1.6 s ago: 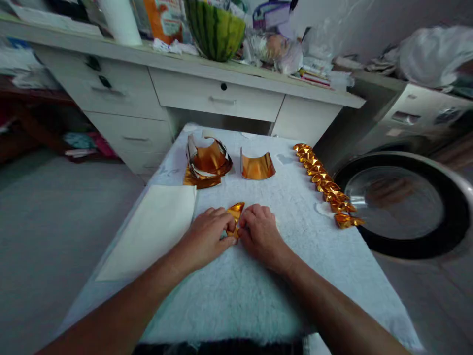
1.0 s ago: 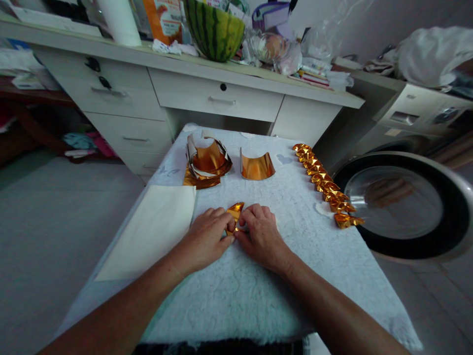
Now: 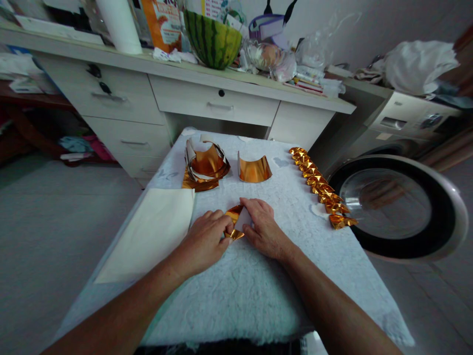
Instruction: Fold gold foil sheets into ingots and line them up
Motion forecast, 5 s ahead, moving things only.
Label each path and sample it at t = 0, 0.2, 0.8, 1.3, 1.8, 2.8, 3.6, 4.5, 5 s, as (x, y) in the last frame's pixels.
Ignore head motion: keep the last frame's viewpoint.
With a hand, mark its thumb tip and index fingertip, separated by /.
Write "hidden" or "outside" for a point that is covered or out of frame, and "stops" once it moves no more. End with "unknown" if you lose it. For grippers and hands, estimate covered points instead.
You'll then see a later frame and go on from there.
left hand: (228, 236)/(230, 236) (224, 235)/(231, 235) (225, 233)/(233, 235) (229, 230)/(233, 234) (223, 213)/(234, 215) (227, 224)/(238, 219) (231, 232)/(234, 234) (243, 238)/(242, 237) (244, 234)/(245, 236)
right hand: (247, 227)/(239, 201) (249, 216)/(239, 211) (250, 220)/(246, 216) (253, 217)/(253, 218) (251, 220)/(249, 222) (263, 228)/(247, 228) (254, 234)/(251, 236) (253, 232)/(251, 234) (260, 233)/(255, 226)

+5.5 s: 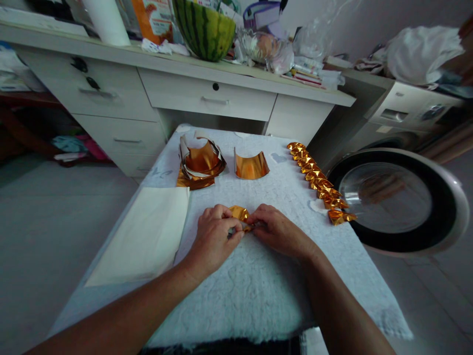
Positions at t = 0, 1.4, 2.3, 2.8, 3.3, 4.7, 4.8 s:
left hand: (240, 231)/(241, 234) (238, 231)/(240, 230) (241, 229)/(244, 230) (240, 230)/(248, 224) (241, 232)/(246, 227) (235, 232)/(239, 228) (231, 230)/(232, 229)
right hand: (258, 230)/(247, 228) (249, 225)/(250, 228) (248, 225)/(250, 226) (250, 224)/(248, 226) (244, 226)/(250, 221) (249, 226)/(244, 230) (250, 226)/(243, 231)

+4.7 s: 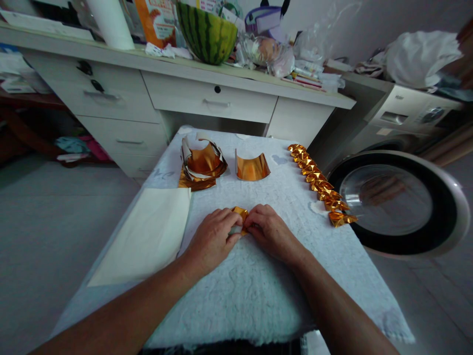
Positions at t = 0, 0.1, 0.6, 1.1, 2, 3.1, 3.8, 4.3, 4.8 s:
left hand: (236, 233)/(240, 229) (232, 231)/(233, 230) (224, 220)/(224, 219) (225, 221)/(228, 222) (229, 226)/(235, 227) (231, 225)/(233, 227) (231, 224)/(230, 229) (232, 222)/(226, 225) (229, 222)/(222, 227)
right hand: (250, 227)/(245, 231) (251, 227)/(244, 233) (249, 233)/(242, 233) (246, 232)/(245, 233) (254, 225)/(250, 229) (253, 225)/(248, 229) (249, 223)/(250, 229) (249, 219)/(250, 226) (252, 220)/(251, 220)

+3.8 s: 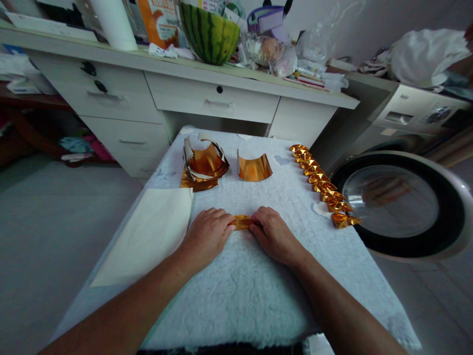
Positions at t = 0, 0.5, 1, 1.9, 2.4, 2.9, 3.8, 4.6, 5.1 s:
left hand: (233, 225)/(232, 229) (234, 223)/(227, 226) (231, 223)/(224, 228) (229, 226)/(231, 229) (221, 223)/(230, 225) (223, 223)/(232, 223) (224, 226)/(233, 224) (230, 222)/(233, 223) (228, 217)/(230, 221)
right hand: (251, 224)/(252, 230) (251, 220)/(252, 227) (254, 221)/(253, 221) (240, 222)/(247, 224) (236, 224)/(245, 222) (251, 223)/(254, 211) (257, 222)/(255, 216) (251, 224)/(250, 223) (255, 222)/(252, 224)

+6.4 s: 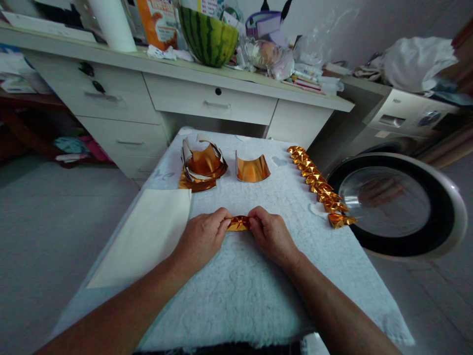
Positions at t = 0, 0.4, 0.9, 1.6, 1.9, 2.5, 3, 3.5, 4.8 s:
gold foil piece folded into an ingot: (238, 224) (237, 224) (236, 225) (238, 226) (238, 225) (238, 226) (241, 226) (240, 223) (244, 217)
left hand: (227, 220)/(229, 224) (226, 218)/(228, 223) (227, 219)/(229, 222) (229, 221)/(233, 224) (230, 221)/(236, 219) (232, 221)/(238, 222) (232, 222)/(238, 223) (231, 220)/(237, 218) (235, 215)/(236, 211)
right hand: (252, 221)/(248, 223) (249, 223)/(246, 226) (249, 223)/(245, 226) (251, 221)/(248, 225) (251, 219)/(248, 224) (251, 221)/(248, 224) (252, 218)/(249, 223) (252, 216)/(249, 221) (258, 217)/(257, 215)

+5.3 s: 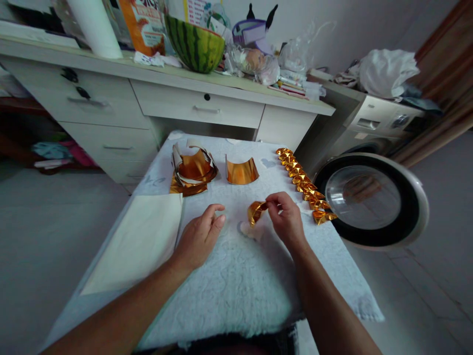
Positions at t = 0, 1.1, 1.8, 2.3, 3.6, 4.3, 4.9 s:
gold foil piece folded into an ingot: (256, 211) (328, 230) stops
gold foil sheet: (242, 172) (242, 172) (242, 172) (242, 172) (237, 170) (241, 170) (235, 199)
left hand: (223, 216)/(226, 212) (224, 226)/(225, 219) (224, 228)/(226, 221) (224, 229)/(228, 225) (225, 230)/(229, 230) (225, 231)/(229, 231) (215, 220)/(210, 198)
right hand: (270, 203)/(266, 203) (348, 233)/(342, 228) (324, 227)/(317, 224) (258, 190)/(253, 192) (236, 179)/(235, 184) (237, 181)/(237, 185) (247, 219)/(239, 217)

